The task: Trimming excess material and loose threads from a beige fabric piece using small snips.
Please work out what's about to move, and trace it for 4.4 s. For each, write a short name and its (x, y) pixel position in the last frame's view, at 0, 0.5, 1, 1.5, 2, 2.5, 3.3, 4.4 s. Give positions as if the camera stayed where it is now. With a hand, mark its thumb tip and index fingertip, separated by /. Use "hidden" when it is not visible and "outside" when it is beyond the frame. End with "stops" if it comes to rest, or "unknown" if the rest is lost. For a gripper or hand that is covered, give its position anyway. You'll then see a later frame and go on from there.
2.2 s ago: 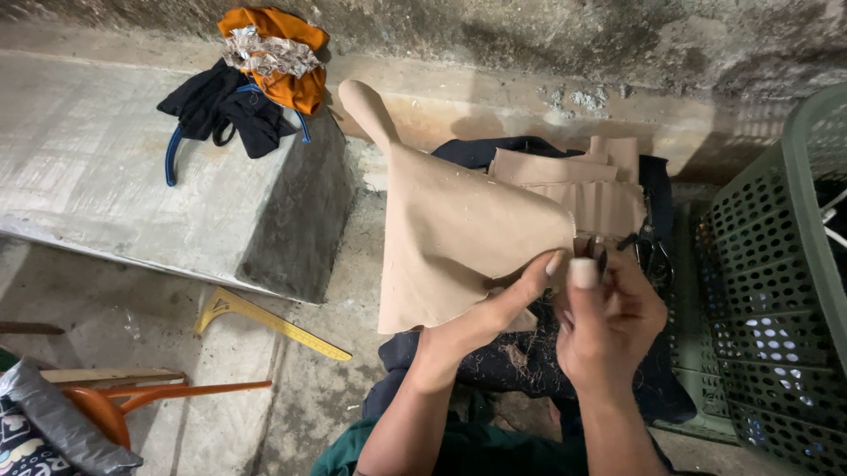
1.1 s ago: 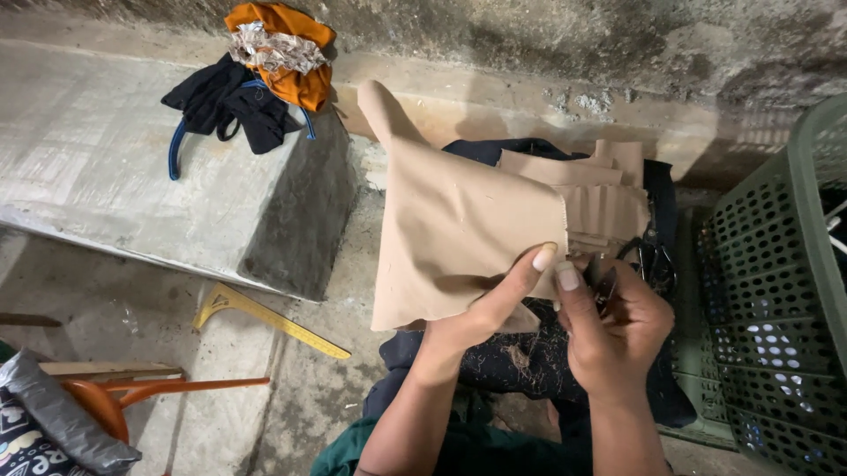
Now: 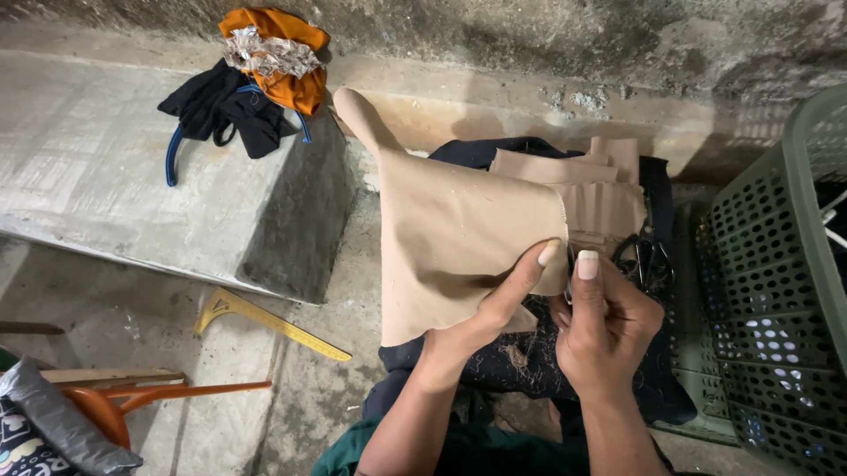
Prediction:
left hand: (485, 250)/(547, 236) (489, 252)/(543, 234) (497, 255)/(540, 233) (488, 252)/(548, 235) (486, 249)/(534, 231) (481, 245)/(546, 228) (494, 256)/(551, 238) (494, 247)/(565, 241)

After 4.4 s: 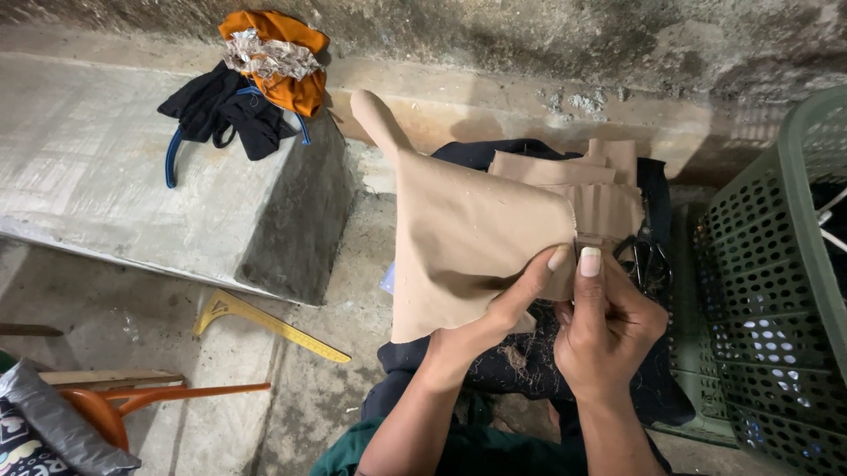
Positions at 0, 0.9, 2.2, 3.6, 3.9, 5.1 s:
beige fabric piece: (470, 238) (477, 237) (485, 240) (518, 227) (546, 232) (472, 310)
small black thread snips: (576, 267) (583, 265) (591, 263) (672, 269) (675, 266) (585, 276)
left hand: (492, 248)/(563, 242) (492, 252)/(567, 247) (506, 255)/(576, 252) (522, 254)/(594, 271) (556, 325)/(529, 287) (492, 284)/(487, 247)
right hand: (587, 260)/(556, 298) (594, 262)/(576, 321) (602, 259)/(578, 308) (617, 245)/(611, 226) (628, 241)/(623, 248) (521, 268)/(527, 265)

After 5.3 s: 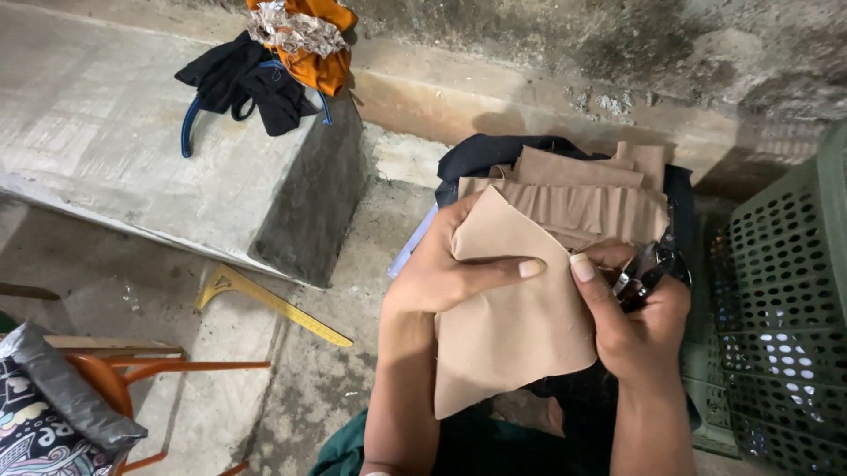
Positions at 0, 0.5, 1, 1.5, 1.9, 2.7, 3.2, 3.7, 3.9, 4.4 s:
beige fabric piece: (513, 301) (482, 274) (497, 272) (506, 284) (512, 284) stops
small black thread snips: (639, 282) (607, 287) (612, 293) (609, 300) (574, 283) (573, 275) stops
left hand: (537, 273)/(530, 232) (513, 278)/(490, 227) (527, 274)/(506, 219) (537, 279)/(507, 230) (547, 274)/(510, 226) (551, 267)/(513, 227) (552, 267)/(505, 242) (552, 267)/(508, 238) (553, 270)/(516, 232) (555, 271)/(522, 223)
right hand: (574, 261)/(576, 263) (546, 281)/(554, 268) (549, 280)/(550, 278) (579, 293)/(558, 268) (584, 281)/(609, 335) (584, 276)/(602, 335) (582, 277)/(609, 336) (582, 276)/(603, 336) stops

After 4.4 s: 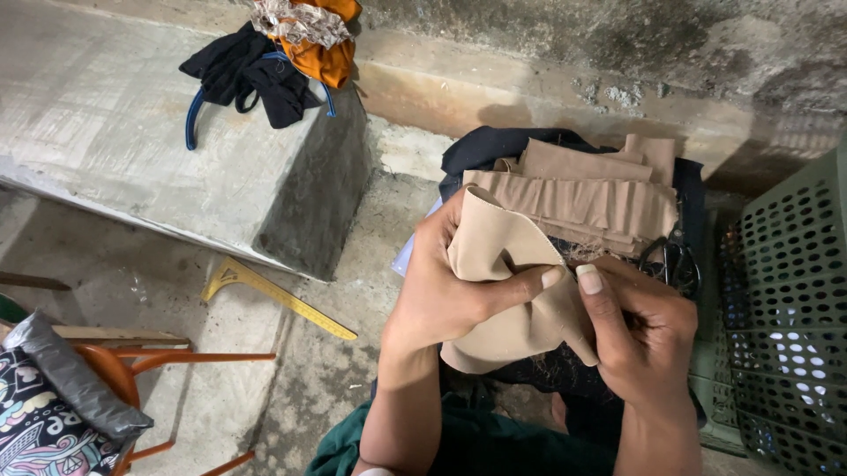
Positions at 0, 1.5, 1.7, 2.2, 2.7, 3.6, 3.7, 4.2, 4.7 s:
left hand: (555, 270)/(521, 221) (559, 276)/(524, 230) (558, 274)/(525, 223) (551, 269)/(527, 226) (552, 267)/(524, 230) (552, 268)/(525, 231) (553, 269)/(525, 230) (562, 276)/(534, 236) (565, 279)/(535, 236)
right hand: (583, 274)/(600, 339) (582, 274)/(602, 336) (587, 273)/(609, 334) (585, 272)/(618, 336) (584, 272)/(610, 336) stops

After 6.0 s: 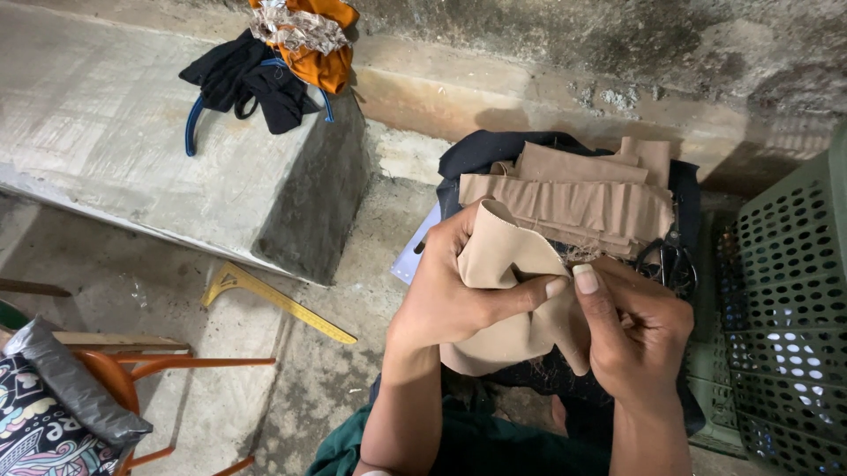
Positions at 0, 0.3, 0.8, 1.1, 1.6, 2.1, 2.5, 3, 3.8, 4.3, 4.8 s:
beige fabric piece: (516, 290) (518, 291) (518, 291) (520, 291) (519, 293) (520, 293) (519, 293) (519, 293) (524, 305) (526, 298) (526, 297)
small black thread snips: hidden hidden hidden hidden hidden hidden hidden hidden (642, 289) (583, 281) (579, 281)
left hand: (558, 282)/(534, 239) (561, 285)/(538, 239) (559, 287)/(537, 240) (562, 290)/(539, 241) (562, 291)/(539, 243) (562, 290)/(540, 244) (563, 291)/(541, 242) (561, 290)/(543, 241) (568, 308)/(556, 254) (567, 296)/(546, 248) (566, 295)/(545, 248)
right hand: (580, 274)/(602, 337) (580, 275)/(604, 337) (583, 274)/(610, 333) (583, 275)/(609, 335) (581, 274)/(606, 337) (583, 273)/(609, 336) (582, 273)/(605, 336) (580, 272)/(600, 334) (595, 267)/(592, 287) (596, 276)/(619, 331) (589, 272)/(612, 333)

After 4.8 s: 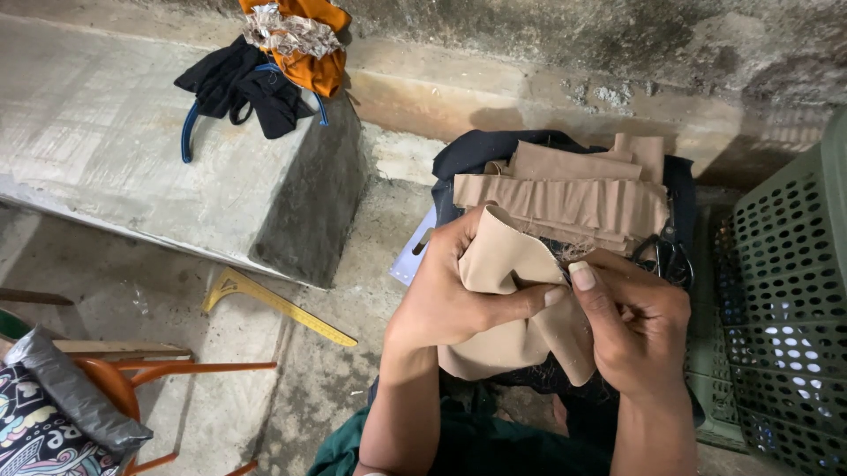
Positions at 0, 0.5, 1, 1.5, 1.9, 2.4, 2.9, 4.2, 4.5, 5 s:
small black thread snips: (568, 278) (566, 275) hidden hidden hidden hidden (619, 293) (595, 295) (571, 273) (571, 267)
left hand: (554, 292)/(533, 245) (556, 292)/(534, 243) (554, 290)/(530, 241) (557, 293)/(533, 249) (559, 293)/(533, 248) (554, 297)/(534, 256) (548, 280)/(529, 248) (531, 274)/(480, 259) (533, 270)/(488, 248) (533, 268)/(487, 250)
right hand: (577, 268)/(602, 329) (575, 269)/(594, 328) (574, 267)/(596, 327) (571, 267)/(585, 326) (572, 266)/(582, 326) (573, 274)/(561, 279) (572, 265)/(580, 297) (618, 269)/(575, 275) (584, 268)/(609, 322) (583, 265)/(614, 321)

